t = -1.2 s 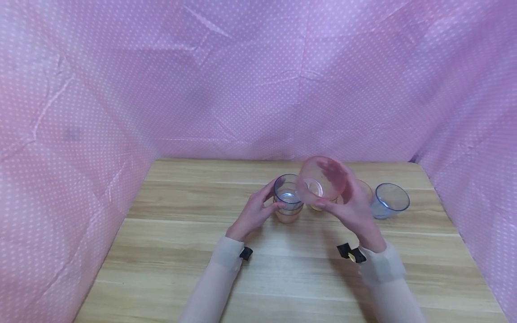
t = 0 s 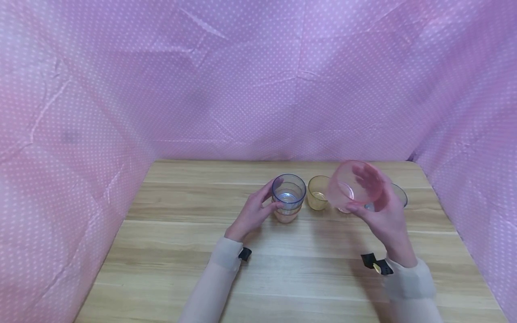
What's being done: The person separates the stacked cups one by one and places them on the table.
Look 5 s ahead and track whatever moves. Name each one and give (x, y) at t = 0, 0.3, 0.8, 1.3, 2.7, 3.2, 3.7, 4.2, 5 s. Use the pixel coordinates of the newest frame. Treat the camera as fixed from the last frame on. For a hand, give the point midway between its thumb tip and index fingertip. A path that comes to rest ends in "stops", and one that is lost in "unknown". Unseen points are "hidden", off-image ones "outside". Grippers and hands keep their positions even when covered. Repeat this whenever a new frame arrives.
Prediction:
translucent pink cup: (355, 185) (364, 187) (380, 191) (395, 199) (402, 223) (401, 227) stops
right hand: (354, 187) (364, 189) (381, 194) (396, 201) (405, 228) (405, 231) (403, 231) (407, 230) (433, 211)

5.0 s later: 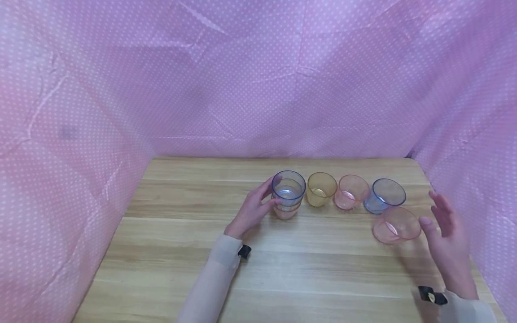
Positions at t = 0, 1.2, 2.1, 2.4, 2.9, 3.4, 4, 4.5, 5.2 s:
right hand: (431, 207) (343, 185) (298, 187) (293, 186) (292, 188) (291, 189) (288, 190) stops

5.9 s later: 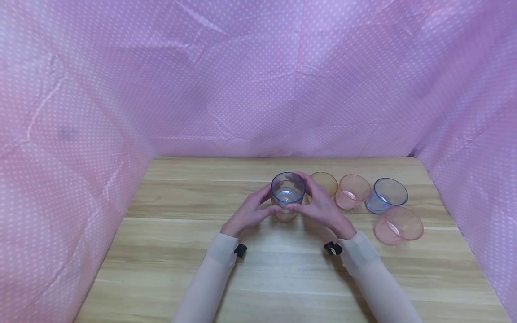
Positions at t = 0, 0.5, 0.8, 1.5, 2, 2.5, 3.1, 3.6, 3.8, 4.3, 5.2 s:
translucent blue cup: (288, 190) (288, 190) (289, 189) (289, 188) (292, 187) (294, 184) (304, 185) (313, 189) (317, 192) (327, 196) (342, 210)
right hand: (287, 192) (287, 191) (288, 190) (289, 188) (291, 186) (294, 185) (304, 186) (314, 191) (318, 194) (327, 199) (342, 213)

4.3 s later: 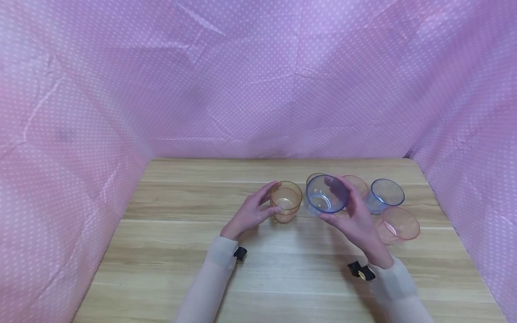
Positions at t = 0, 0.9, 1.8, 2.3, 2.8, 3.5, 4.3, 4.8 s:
translucent blue cup: (326, 196) (340, 210) (351, 218) (354, 222) stops
right hand: (326, 199) (341, 213) (353, 219) (357, 222) (357, 223) (359, 223) (362, 217) (356, 211)

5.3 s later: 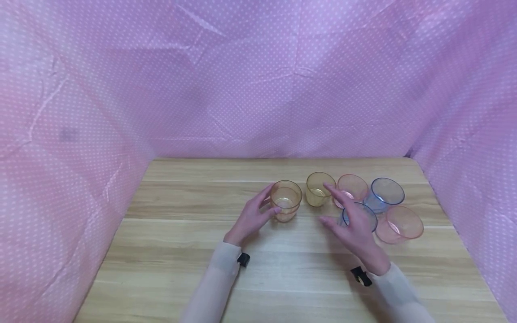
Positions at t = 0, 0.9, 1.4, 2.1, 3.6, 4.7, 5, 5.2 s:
right hand: (322, 203) (290, 193) (286, 195) (284, 198) (285, 199) (286, 197) stops

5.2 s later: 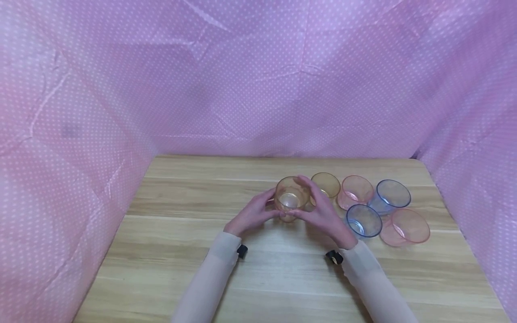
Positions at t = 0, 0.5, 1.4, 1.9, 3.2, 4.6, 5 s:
translucent yellow cup: (292, 195) (296, 194) (311, 197) (318, 201) (326, 218) stops
right hand: (292, 196) (296, 194) (310, 201) (316, 204) (326, 219) stops

